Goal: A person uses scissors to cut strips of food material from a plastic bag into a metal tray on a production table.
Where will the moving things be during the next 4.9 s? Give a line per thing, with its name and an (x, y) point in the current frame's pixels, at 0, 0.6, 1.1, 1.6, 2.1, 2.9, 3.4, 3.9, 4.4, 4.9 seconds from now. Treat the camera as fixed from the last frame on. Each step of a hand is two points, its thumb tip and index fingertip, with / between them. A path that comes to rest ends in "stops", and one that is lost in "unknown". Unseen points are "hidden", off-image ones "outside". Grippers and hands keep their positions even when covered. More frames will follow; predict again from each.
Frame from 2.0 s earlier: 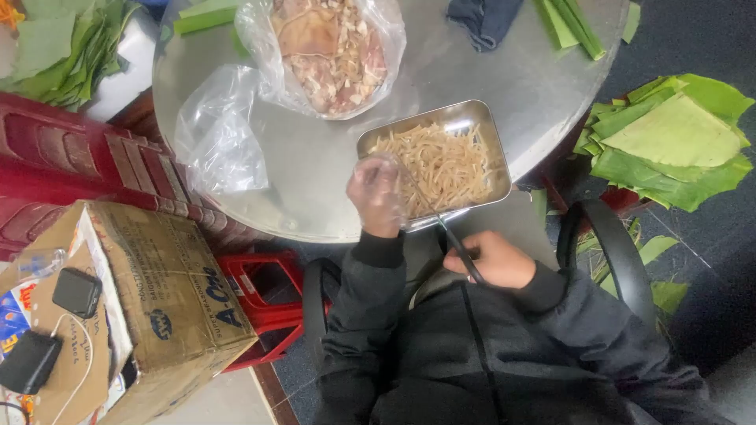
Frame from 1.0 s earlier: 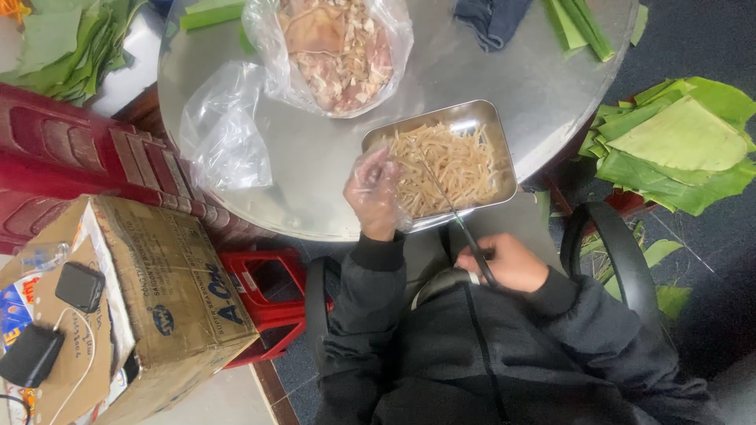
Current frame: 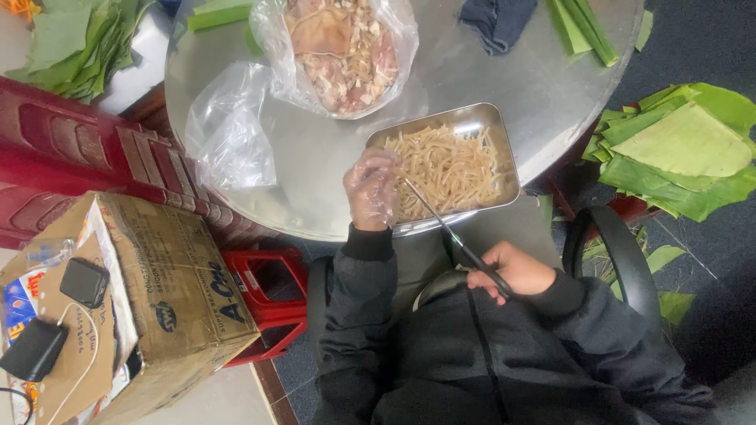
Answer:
black-handled scissors: (455, 237) (457, 236) (448, 239) (449, 242) (447, 248) (444, 253) (442, 251) (436, 242) (433, 240) (435, 246)
small piece of pork skin: (393, 171) (393, 169) (398, 175) (397, 180) (389, 185) (385, 188) (386, 189) (388, 183) (387, 183) (389, 195)
left hand: (392, 167)/(393, 166) (394, 168)/(396, 160) (396, 171)/(403, 170) (395, 187)/(403, 173) (385, 183)/(391, 174) (377, 185)/(373, 168) (383, 189)/(376, 173) (397, 192)/(384, 162) (398, 196)/(381, 156) (387, 197)/(387, 182)
right hand: (464, 280)/(471, 290) (462, 278)/(475, 288) (460, 283)/(467, 295) (464, 281)/(470, 302) (462, 285)/(470, 306) (459, 293)/(467, 308) (456, 293)/(462, 303) (449, 281)/(449, 292) (443, 280)/(447, 291) (444, 289)/(460, 299)

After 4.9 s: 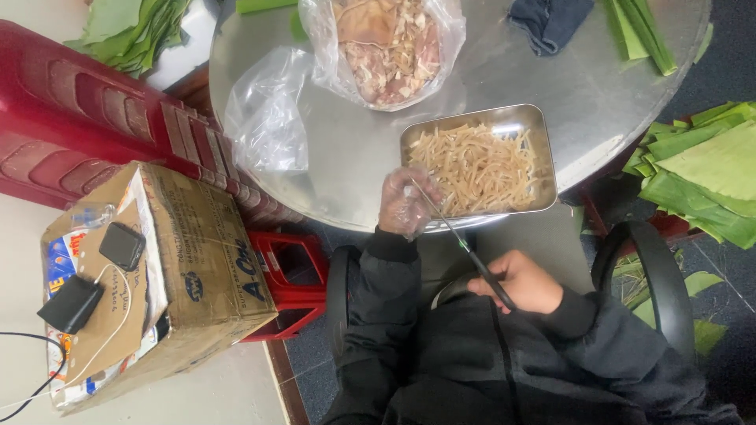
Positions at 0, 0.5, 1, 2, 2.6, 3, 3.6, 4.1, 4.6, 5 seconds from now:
black-handled scissors: (463, 244) (462, 244) (461, 245) (458, 238) (456, 235) (460, 234) (463, 232) (466, 237) (501, 219) (497, 223)
left hand: (419, 190)/(420, 176) (424, 202)/(425, 186) (421, 200)/(423, 188) (433, 201)/(434, 192) (425, 205)/(418, 195) (430, 215)/(428, 190) (375, 212)/(425, 174) (435, 208)/(439, 182) (460, 172)/(447, 158) (484, 185)/(471, 168)
right hand: (467, 288)/(483, 300) (463, 284)/(480, 295) (466, 287)/(485, 296) (463, 283)/(479, 287) (461, 277)/(472, 282) (462, 278)/(477, 285) (465, 277)/(480, 284) (471, 281)/(484, 290) (490, 252)/(501, 269) (484, 252)/(496, 271)

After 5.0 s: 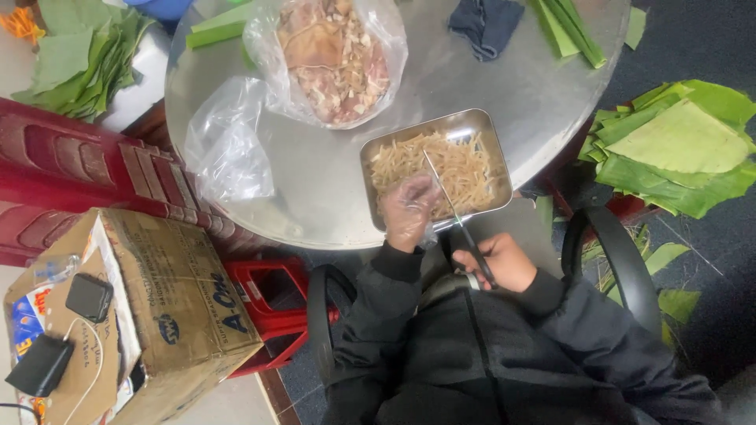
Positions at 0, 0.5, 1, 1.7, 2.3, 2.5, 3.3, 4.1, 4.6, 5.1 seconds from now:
black-handled scissors: (462, 227) (517, 197) (430, 233) (425, 239) (439, 241) (436, 246) (451, 241) (560, 159) (581, 154) (573, 159)
left hand: (445, 192)/(431, 177) (349, 179)/(337, 160) (386, 189)/(363, 172) (373, 197)/(406, 186) (364, 218)/(411, 205) (353, 218)/(398, 205) (305, 226)/(316, 220) (299, 157)/(315, 149) (350, 73)/(350, 73) (352, 66)/(356, 72)
right hand: (454, 256)/(467, 273) (493, 232)/(497, 236) (404, 249)/(409, 240) (407, 259)/(409, 252) (439, 274)/(454, 272) (436, 280)/(450, 278) (459, 279)/(477, 282) (528, 199)/(532, 219) (548, 183)/(549, 203) (542, 189)/(546, 209)

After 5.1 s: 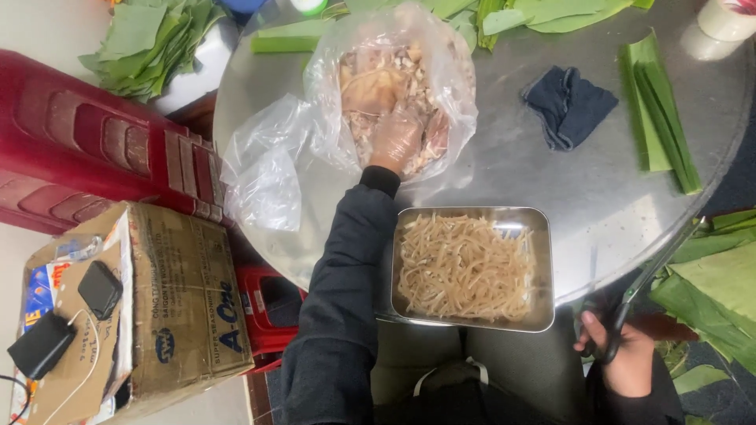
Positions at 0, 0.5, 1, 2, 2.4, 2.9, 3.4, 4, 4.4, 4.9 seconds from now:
black-handled scissors: (630, 293) (615, 300) (609, 303) (596, 306) (606, 304) (642, 317) (632, 311) (603, 295) (601, 288) (550, 265)
left hand: (408, 120)/(411, 126) (447, 120)/(457, 98) (467, 101)/(471, 101) (373, 78)/(360, 80) (369, 184)/(372, 168) (487, 338)/(460, 272) (476, 262)/(481, 244) (391, 173)/(396, 157) (387, 164)/(367, 124) (425, 129)/(415, 100)
right hand: (585, 314)/(584, 337) (574, 325)/(576, 347) (572, 331)/(572, 339) (562, 333)/(564, 344) (566, 333)/(566, 333) (600, 324)/(605, 310) (589, 318)/(591, 312) (566, 315)/(571, 321) (558, 315)/(566, 329) (520, 296)/(528, 301)

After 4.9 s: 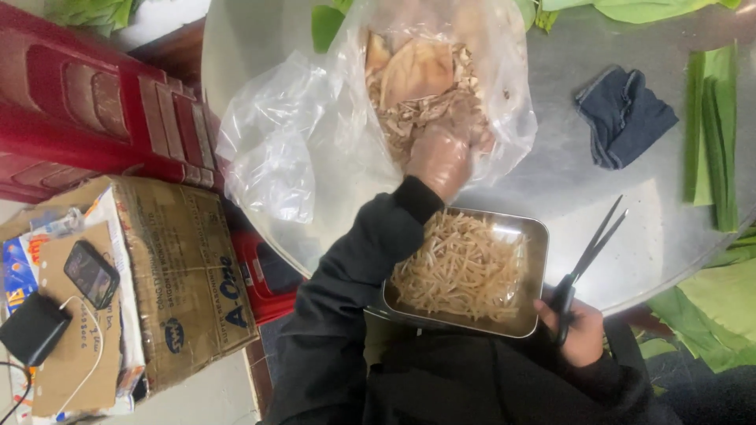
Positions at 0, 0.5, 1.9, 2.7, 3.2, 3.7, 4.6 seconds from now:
black-handled scissors: (572, 279) (594, 296) (626, 306) (587, 272) (509, 229) (522, 252) (524, 244)
clear plastic bag of meat: (428, 94) (427, 86) (433, 80) (422, 75) (426, 69) stops
large piece of pork skin: hidden hidden hidden (389, 101) (430, 157) (467, 206) (418, 175)
left hand: (474, 135)/(467, 98) (360, 112)/(353, 119) (363, 35)/(354, 22) (407, 85)/(391, 95) (428, 151)/(436, 112) (457, 232)/(467, 163) (431, 179)/(397, 135)
right hand: (538, 305)/(544, 308) (559, 318)/(558, 316) (587, 318)/(591, 313) (561, 307)/(568, 292) (502, 280)/(535, 284) (507, 285)/(530, 301) (502, 293)/(526, 294)

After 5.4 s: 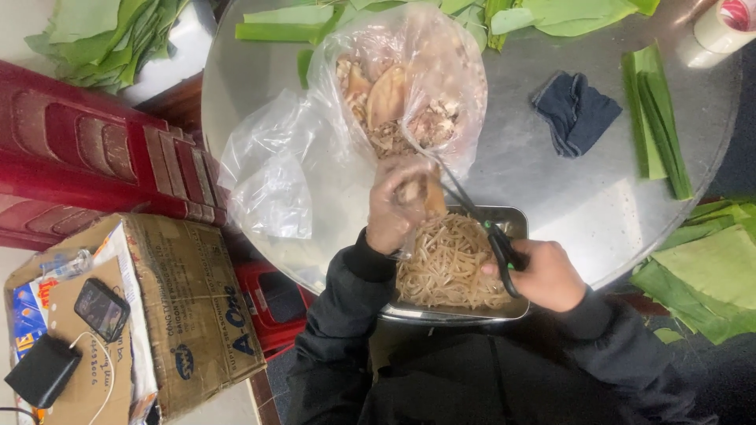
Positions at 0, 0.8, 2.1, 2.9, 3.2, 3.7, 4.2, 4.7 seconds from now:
black-handled scissors: (486, 224) (497, 232) (489, 345) (492, 348) (493, 343) (493, 343) (488, 332) (488, 333)
large piece of pork skin: (422, 195) (435, 208) (441, 341) (450, 350) (450, 353) (456, 365) (463, 369) (465, 364)
left hand: (436, 203)/(426, 162) (462, 208)/(440, 209) (431, 319)/(436, 317) (445, 324)/(451, 332) (447, 324)/(450, 342) (458, 338)/(460, 367) (460, 340)/(466, 371) (467, 338)/(465, 360)
right hand: (478, 268)/(506, 277) (478, 293)/(487, 267) (483, 397)/(501, 378) (491, 399)/(506, 387) (494, 394)/(513, 393) (490, 386)/(517, 401) (480, 378)/(494, 375) (475, 373)/(494, 377)

